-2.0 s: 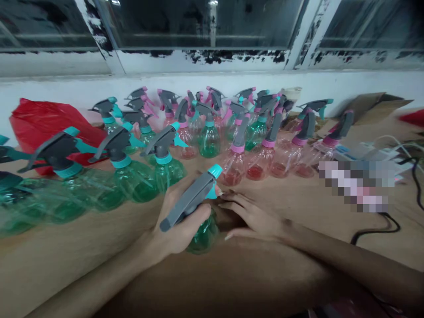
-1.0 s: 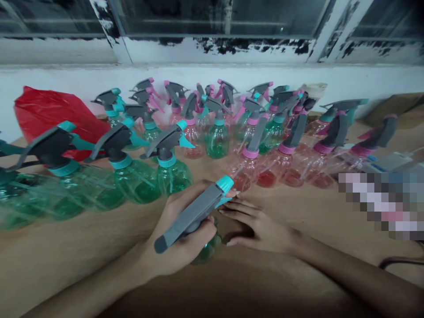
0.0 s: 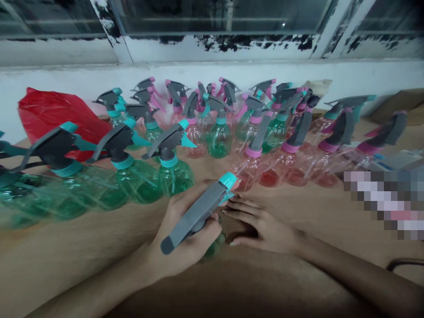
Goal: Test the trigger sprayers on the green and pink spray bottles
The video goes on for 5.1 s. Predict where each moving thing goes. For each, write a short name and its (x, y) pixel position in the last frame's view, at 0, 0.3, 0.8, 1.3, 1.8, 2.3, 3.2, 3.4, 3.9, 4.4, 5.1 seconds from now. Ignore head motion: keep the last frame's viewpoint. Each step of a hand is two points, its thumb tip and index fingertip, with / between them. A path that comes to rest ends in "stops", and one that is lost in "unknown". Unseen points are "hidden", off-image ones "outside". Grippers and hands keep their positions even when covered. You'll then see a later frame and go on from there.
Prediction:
green spray bottle with grey and teal trigger: (205, 226) (203, 223) (203, 225) (203, 223) (203, 223) (203, 224) (202, 222) (201, 221) (202, 222) (203, 222) (213, 180)
left hand: (214, 213)/(223, 209) (213, 216)/(224, 209) (213, 213)/(225, 213) (213, 212)/(217, 209) (212, 211)/(218, 206) (212, 209)/(222, 205) (207, 208)/(218, 193) (208, 209)/(218, 196) (213, 204)/(219, 178) (228, 207)/(220, 181) (177, 219)/(176, 201)
right hand: (235, 247)/(223, 212) (235, 247)/(222, 212) (236, 247)/(222, 211) (235, 247)/(222, 211) (235, 246)/(223, 212) (235, 247)/(223, 212) (235, 247)/(222, 211) (235, 247)/(223, 212) (235, 247)/(223, 212) (215, 270)/(223, 211) (210, 192)/(227, 172)

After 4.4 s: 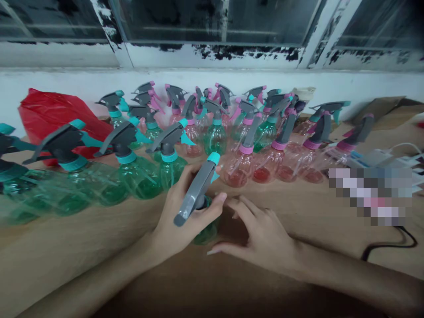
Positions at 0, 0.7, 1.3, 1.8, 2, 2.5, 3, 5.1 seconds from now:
green spray bottle with grey and teal trigger: (202, 205) (211, 174) (208, 165) (210, 161) stops
pink spray bottle with grey and pink trigger: (243, 156) (243, 156) (243, 156) (243, 156) (244, 156) (254, 173) (231, 226) (205, 214)
left hand: (223, 195)/(217, 172) (178, 207)/(177, 193) (187, 206)/(189, 200) (219, 196)/(223, 195) (224, 204)/(230, 204) (230, 200)/(233, 195) (241, 214)/(252, 195) (210, 203)/(223, 199)
right hand: (212, 251)/(219, 202) (208, 185)/(223, 168) (204, 175)/(221, 153) (245, 166)/(259, 148) (236, 165)/(249, 146) (244, 185)/(254, 167) (212, 285)/(222, 218) (239, 220)/(230, 201)

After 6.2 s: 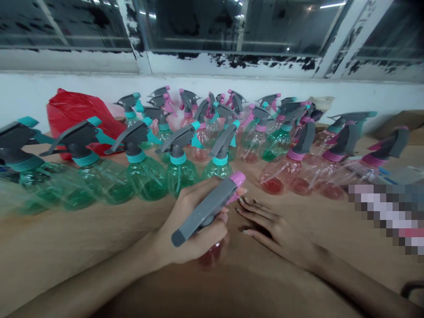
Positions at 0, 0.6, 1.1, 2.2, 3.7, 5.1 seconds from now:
pink spray bottle with grey and pink trigger: (211, 224) (209, 225) (211, 224) (213, 223) (213, 223) (282, 210)
left hand: (219, 214)/(220, 221) (216, 215)/(229, 214) (219, 214)/(226, 216) (220, 212)/(222, 218) (219, 209)/(230, 209) (305, 199)/(294, 166)
right hand: (247, 233)/(237, 211) (247, 233)/(237, 209) (247, 233)/(236, 210) (249, 233)/(237, 210) (248, 233)/(237, 210) (254, 243)/(262, 200)

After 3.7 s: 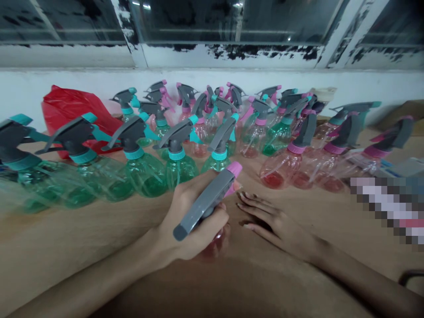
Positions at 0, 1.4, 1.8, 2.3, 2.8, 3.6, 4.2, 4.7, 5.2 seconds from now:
pink spray bottle with grey and pink trigger: (211, 217) (280, 202) (268, 176) (258, 159) (256, 155) stops
pink spray bottle with grey and pink trigger: (290, 157) (290, 157) (290, 157) (290, 157) (290, 157) (290, 152) (300, 172) (255, 230) (221, 223)
left hand: (218, 204)/(230, 204) (305, 192)/(295, 159) (239, 222)/(244, 199) (226, 239)/(236, 223) (224, 232)/(234, 220) (260, 239)/(274, 219) (292, 199)/(288, 182) unknown
right hand: (248, 227)/(237, 205) (254, 237)/(261, 194) (255, 193)/(265, 168) (248, 174)/(262, 153) (245, 172)/(258, 149) (287, 163)/(301, 144) (294, 186)/(305, 172) (238, 301)/(256, 226) (245, 264)/(234, 211)

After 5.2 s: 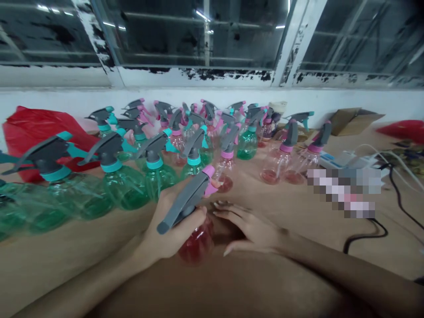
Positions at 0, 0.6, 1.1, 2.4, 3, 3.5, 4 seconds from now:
left hand: (201, 206)/(199, 210) (201, 209)/(210, 198) (202, 212)/(211, 194) (204, 206)/(209, 197) (202, 212)/(210, 196) (198, 210)/(196, 209) unknown
right hand: (224, 260)/(213, 213) (223, 252)/(211, 215) (223, 242)/(211, 214) (225, 234)/(217, 212) stops

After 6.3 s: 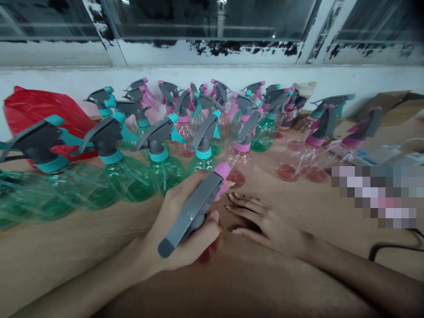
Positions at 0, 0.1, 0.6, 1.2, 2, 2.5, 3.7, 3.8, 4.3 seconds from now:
pink spray bottle with grey and pink trigger: hidden (201, 224) (201, 226) (205, 221) (295, 189) (278, 163) (267, 148) stops
pink spray bottle with grey and pink trigger: (308, 148) (308, 148) (308, 148) (308, 148) (308, 148) (308, 148) (308, 148) (308, 148) (346, 145)

